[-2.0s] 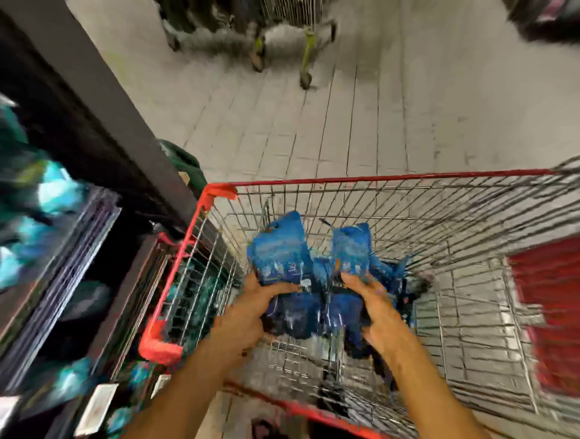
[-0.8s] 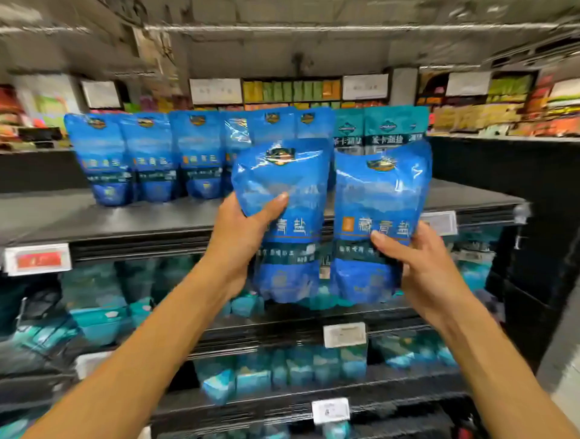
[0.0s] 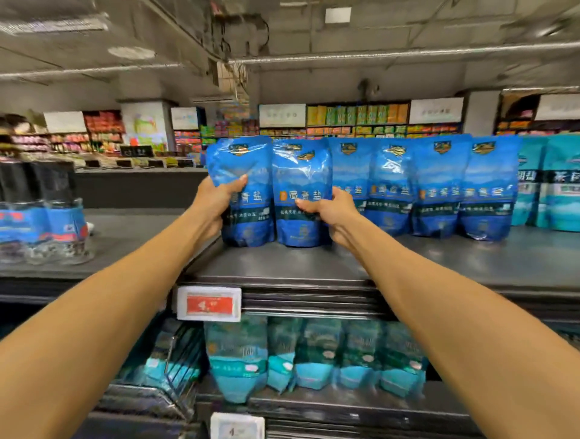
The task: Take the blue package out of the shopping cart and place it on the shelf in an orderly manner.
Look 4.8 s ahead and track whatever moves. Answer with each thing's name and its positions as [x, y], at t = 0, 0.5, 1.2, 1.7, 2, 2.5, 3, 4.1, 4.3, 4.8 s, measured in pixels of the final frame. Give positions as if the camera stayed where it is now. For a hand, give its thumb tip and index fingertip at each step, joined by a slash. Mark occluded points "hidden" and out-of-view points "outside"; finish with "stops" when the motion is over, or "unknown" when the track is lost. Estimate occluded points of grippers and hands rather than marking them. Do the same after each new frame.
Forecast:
left hand: [248, 183]/[245, 173] [256, 218]/[243, 209] [257, 225]/[242, 213] [237, 199]/[219, 199] [321, 238]/[317, 241] outside unknown
right hand: [294, 207]/[303, 196] [288, 222]/[312, 210] [293, 221]/[325, 221] [347, 212]/[362, 212] [495, 269]/[494, 260] outside unknown

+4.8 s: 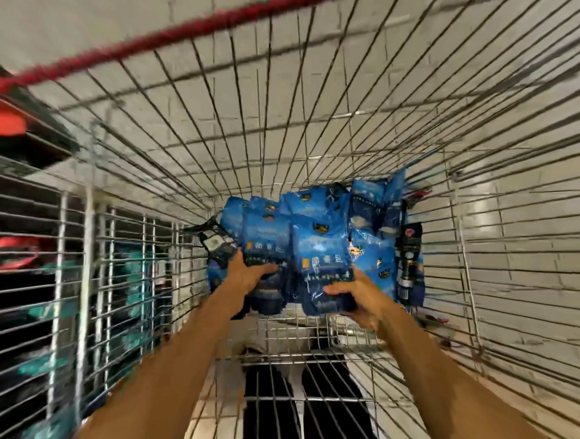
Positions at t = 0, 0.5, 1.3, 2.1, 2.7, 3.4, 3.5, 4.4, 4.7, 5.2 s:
blue salt pouch: [267, 258] [158, 314] hidden hidden hidden hidden hidden hidden hidden hidden
blue salt pouch: [324, 264] [426, 339] hidden hidden hidden hidden hidden hidden hidden hidden
left hand: [279, 266]/[252, 252] [169, 360]/[135, 262] unknown
right hand: [318, 295]/[327, 274] [444, 387]/[420, 276] unknown

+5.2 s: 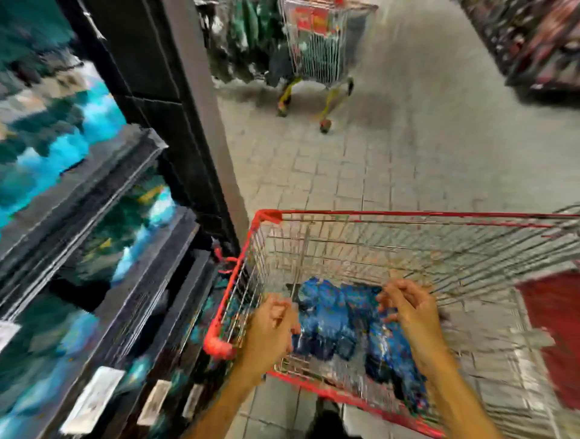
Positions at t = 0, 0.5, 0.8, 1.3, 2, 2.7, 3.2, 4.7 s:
blue salt pouch: hidden hidden [308, 319] [306, 325] [304, 325] [306, 329] [318, 327] hidden
blue salt pouch: hidden [335, 323] [335, 323] [334, 323] [328, 334] [335, 349] [357, 336] outside
left hand: [291, 307]/[291, 313] [333, 312]/[337, 319] [314, 334]/[310, 335] [316, 345]/[296, 335] [313, 348]/[306, 338] [315, 344]/[307, 341] [325, 344]/[317, 336] unknown
right hand: [387, 288]/[383, 290] [400, 330]/[396, 338] [357, 344]/[358, 346] [329, 331]/[343, 329] [329, 338]/[333, 325] [323, 370]/[328, 358] [347, 353]/[350, 348] outside/[6, 149]

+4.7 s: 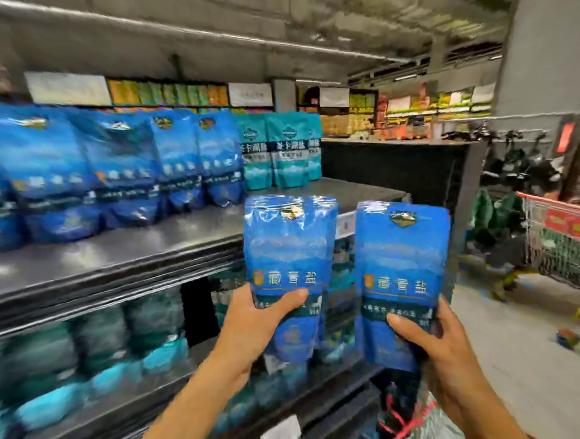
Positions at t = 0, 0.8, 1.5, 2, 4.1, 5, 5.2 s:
blue salt pouch: [289, 276] [175, 168] [176, 163] stops
blue salt pouch: [400, 283] [242, 161] [230, 159] [230, 154] stops
left hand: [304, 296]/[300, 279] [194, 186]/[187, 182] [189, 194]/[152, 192] [182, 188]/[145, 207] outside outside outside
right hand: [390, 329]/[396, 288] [238, 191]/[234, 175] [230, 198]/[233, 178] [238, 199]/[257, 183] outside outside outside

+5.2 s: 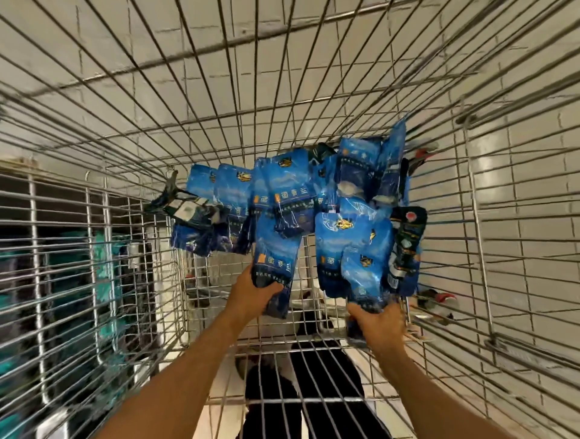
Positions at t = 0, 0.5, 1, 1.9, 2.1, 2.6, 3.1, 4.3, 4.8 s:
blue salt pouch: [275, 264] [218, 282] hidden hidden hidden hidden hidden hidden hidden
blue salt pouch: [366, 288] [372, 301] hidden hidden hidden hidden hidden hidden hidden
left hand: [280, 286]/[272, 268] [237, 308]/[224, 294] unknown
right hand: [346, 307]/[366, 299] [343, 303]/[332, 287] unknown

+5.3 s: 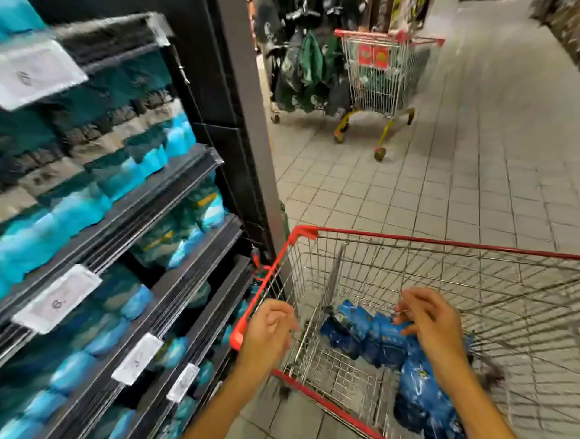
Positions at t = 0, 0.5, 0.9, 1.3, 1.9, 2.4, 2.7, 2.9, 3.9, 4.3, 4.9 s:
blue salt pouch: hidden [361, 329] [361, 329] [361, 329] [366, 330] [362, 333] [364, 328] [367, 313] [239, 283] outside hidden
blue salt pouch: hidden [419, 392] [419, 392] [419, 392] [419, 393] [416, 394] [417, 375] [431, 360] [376, 278] [187, 318] outside
left hand: [292, 319]/[290, 317] [362, 321]/[364, 324] [341, 334]/[344, 332] [352, 317]/[345, 328] [372, 345]/[352, 331] [366, 346]/[357, 340] [370, 331]/[360, 330] [371, 309]/[358, 311] [243, 284]/[237, 276] outside unknown
right hand: [404, 297]/[402, 297] [447, 358]/[441, 361] [424, 394]/[424, 396] [401, 397]/[427, 412] [397, 401]/[427, 422] [391, 398]/[405, 400] [404, 377]/[411, 380] [417, 360]/[424, 362] [372, 300]/[374, 279] [182, 359]/[188, 324] outside

